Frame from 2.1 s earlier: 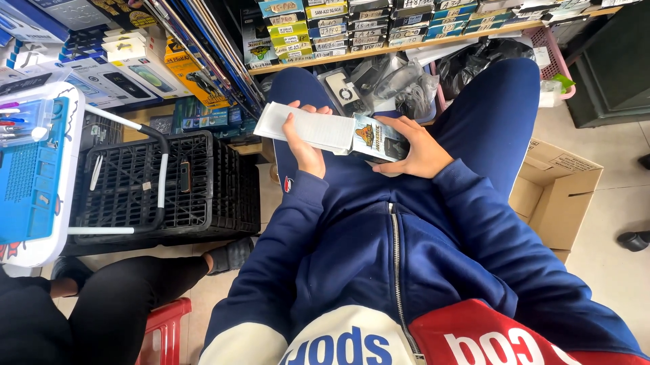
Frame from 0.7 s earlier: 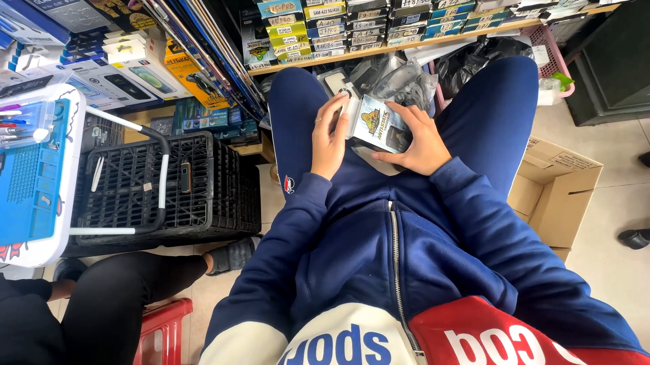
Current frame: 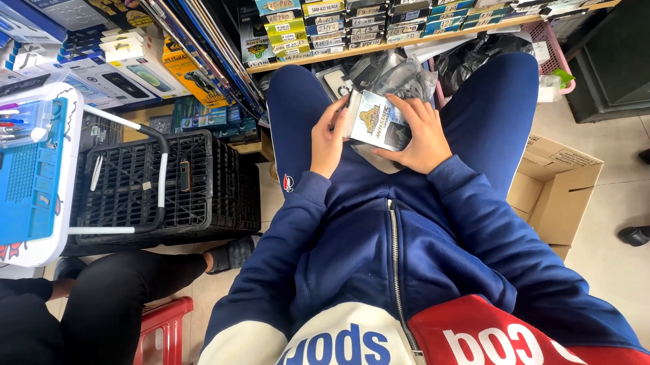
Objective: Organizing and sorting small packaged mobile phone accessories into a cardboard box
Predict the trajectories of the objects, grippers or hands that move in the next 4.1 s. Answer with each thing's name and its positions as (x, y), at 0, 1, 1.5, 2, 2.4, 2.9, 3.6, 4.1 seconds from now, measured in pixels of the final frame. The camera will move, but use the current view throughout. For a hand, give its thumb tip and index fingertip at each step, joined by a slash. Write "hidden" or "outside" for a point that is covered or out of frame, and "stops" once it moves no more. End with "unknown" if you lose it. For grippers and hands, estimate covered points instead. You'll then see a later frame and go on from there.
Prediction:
light blue and black screen protector box: (378, 122) (380, 121) (381, 119) (383, 121) (382, 122) (307, 74) (247, 55) (252, 53)
left hand: (349, 112)/(348, 97) (355, 114)/(352, 102) (351, 114)/(360, 99) (361, 121)/(362, 101) (348, 114)/(356, 103) (288, 97)/(281, 101) (246, 68)/(233, 76) (241, 71)/(245, 88)
right hand: (373, 154)/(389, 95) (376, 147)/(388, 94) (377, 147)/(391, 91) (375, 150)/(391, 95) (375, 152)/(388, 98) (382, 142)/(392, 104) (387, 135)/(390, 120) (389, 135)/(390, 124)

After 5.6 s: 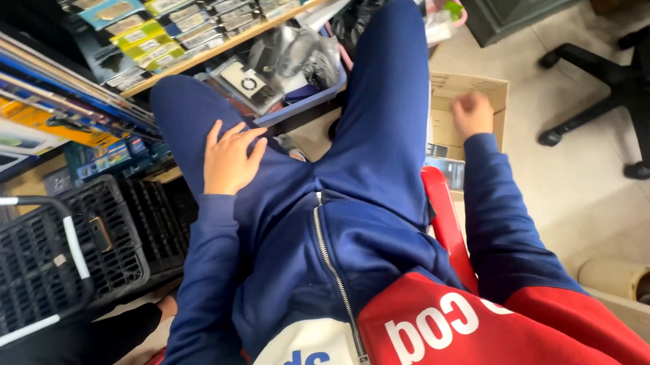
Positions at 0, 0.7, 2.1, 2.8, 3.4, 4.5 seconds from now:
light blue and black screen protector box: (445, 170) (451, 160) (289, 107) (295, 107) (295, 101) (288, 106)
left hand: (266, 142)/(266, 133) (267, 141)/(267, 135) (249, 109)/(271, 107) (242, 119)/(249, 105) (257, 115)/(253, 112) (259, 112)/(274, 114)
right hand: (451, 103)/(459, 104) (459, 158)/(473, 154) (312, 70)/(315, 75) (320, 68)/(320, 74) (315, 66)/(326, 64) (275, 85)/(290, 69)

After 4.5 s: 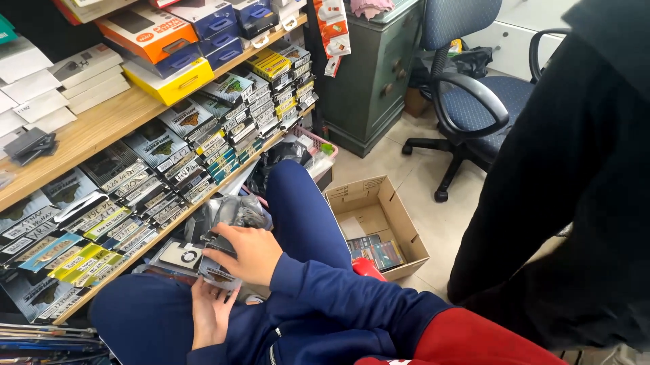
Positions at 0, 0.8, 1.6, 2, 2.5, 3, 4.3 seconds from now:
light blue and black screen protector box: (221, 262) (238, 238) (377, 206) (378, 245) (375, 257) (385, 259) (385, 259)
white paper sleeve: hidden (214, 270) (217, 292) (234, 296) (264, 288) (230, 284) (235, 277)
left hand: (200, 276)/(215, 271) (207, 268)/(208, 265) (199, 274)/(198, 276) (229, 268)/(231, 271) (273, 277)/(271, 266) (232, 274)/(219, 270) (221, 274)/(228, 272)
right hand: (206, 251)/(216, 234) (256, 197)/(259, 195) (399, 199)/(396, 208) (389, 224)/(395, 225) (389, 240)/(402, 233) (244, 217)/(243, 213) (237, 236)/(237, 235)

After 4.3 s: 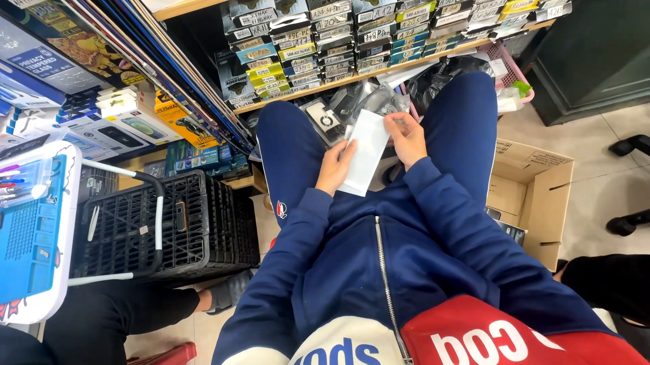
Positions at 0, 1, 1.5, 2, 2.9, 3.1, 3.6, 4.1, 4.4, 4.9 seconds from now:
white paper sleeve: (364, 152) (366, 158) (364, 158) (361, 157) (347, 155) (354, 154) stops
black screen protector with gold logo: hidden (382, 111) (393, 107) (383, 116) (361, 112) (368, 118) (366, 116) (374, 122) stops
left hand: (357, 141)/(361, 145) (365, 143)/(366, 151) (361, 144)/(365, 148) (359, 138)/(363, 147) (338, 138)/(341, 137) (349, 137)/(354, 139) (343, 137)/(349, 140) (352, 138)/(357, 144) stops
right hand: (386, 119)/(385, 119) (387, 112)/(387, 117) (397, 108)/(395, 111) (390, 110)/(389, 112) (360, 143)/(350, 140) (381, 117)/(379, 102) (359, 144)/(350, 134) (371, 126)/(373, 108) (368, 128)/(363, 115) (355, 146)/(349, 128)

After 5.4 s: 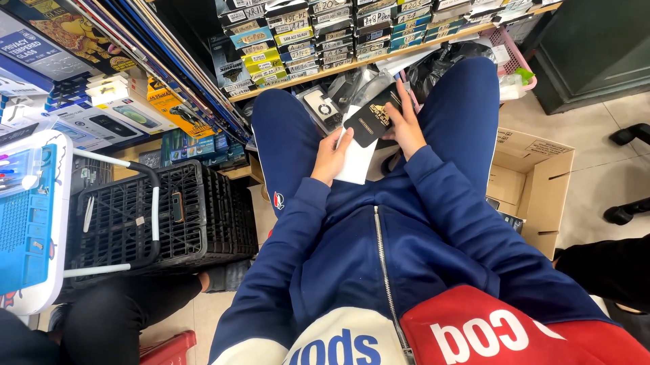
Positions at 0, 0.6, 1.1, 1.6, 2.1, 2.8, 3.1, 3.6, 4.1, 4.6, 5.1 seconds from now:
black screen protector with gold logo: (377, 115) (375, 113) (370, 106) (362, 103) (360, 100) (359, 99) (364, 103) (372, 108) (377, 113) (376, 112) (366, 105)
left hand: (354, 127)/(356, 139) (352, 126)/(356, 137) (345, 125)/(350, 129) (339, 125)/(342, 124) (337, 127)/(338, 125) (335, 127)/(337, 125) (343, 124)/(345, 122) (348, 127)/(351, 125) (352, 131)/(357, 134) (352, 126)/(356, 136) (343, 126)/(348, 128)
right hand: (386, 104)/(393, 82) (387, 103)/(392, 83) (361, 122)/(353, 113) (362, 123)/(353, 110) (374, 111)/(364, 109) (357, 135)/(347, 135) (383, 102)/(380, 90) (354, 136)/(345, 123) (379, 109)/(387, 85) (372, 113)/(372, 95) (356, 132)/(347, 124)

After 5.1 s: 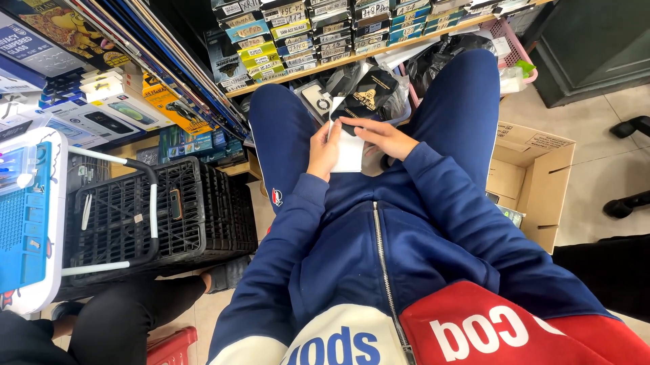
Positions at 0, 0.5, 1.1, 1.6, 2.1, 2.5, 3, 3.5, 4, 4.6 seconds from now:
black screen protector with gold logo: (365, 99) (364, 98) (360, 94) (362, 97) (362, 96) (372, 103) (376, 109) (375, 106) (373, 104) (368, 101)
left hand: (341, 120)/(346, 122) (339, 120)/(343, 120) (335, 123)/(337, 121) (340, 119)/(343, 119) (337, 121)/(339, 119) (349, 122)/(352, 122) (350, 125)/(355, 130) (349, 124)/(354, 134) (345, 122)/(348, 134) (343, 120)/(343, 137)
right hand: (354, 127)/(346, 119) (380, 100)/(384, 79) (368, 110)/(359, 108) (357, 123)/(348, 109) (373, 104)/(365, 100) (369, 109)/(364, 93) (385, 99)/(390, 77) (356, 128)/(348, 116) (385, 99)/(392, 74) (386, 96)/(394, 72)

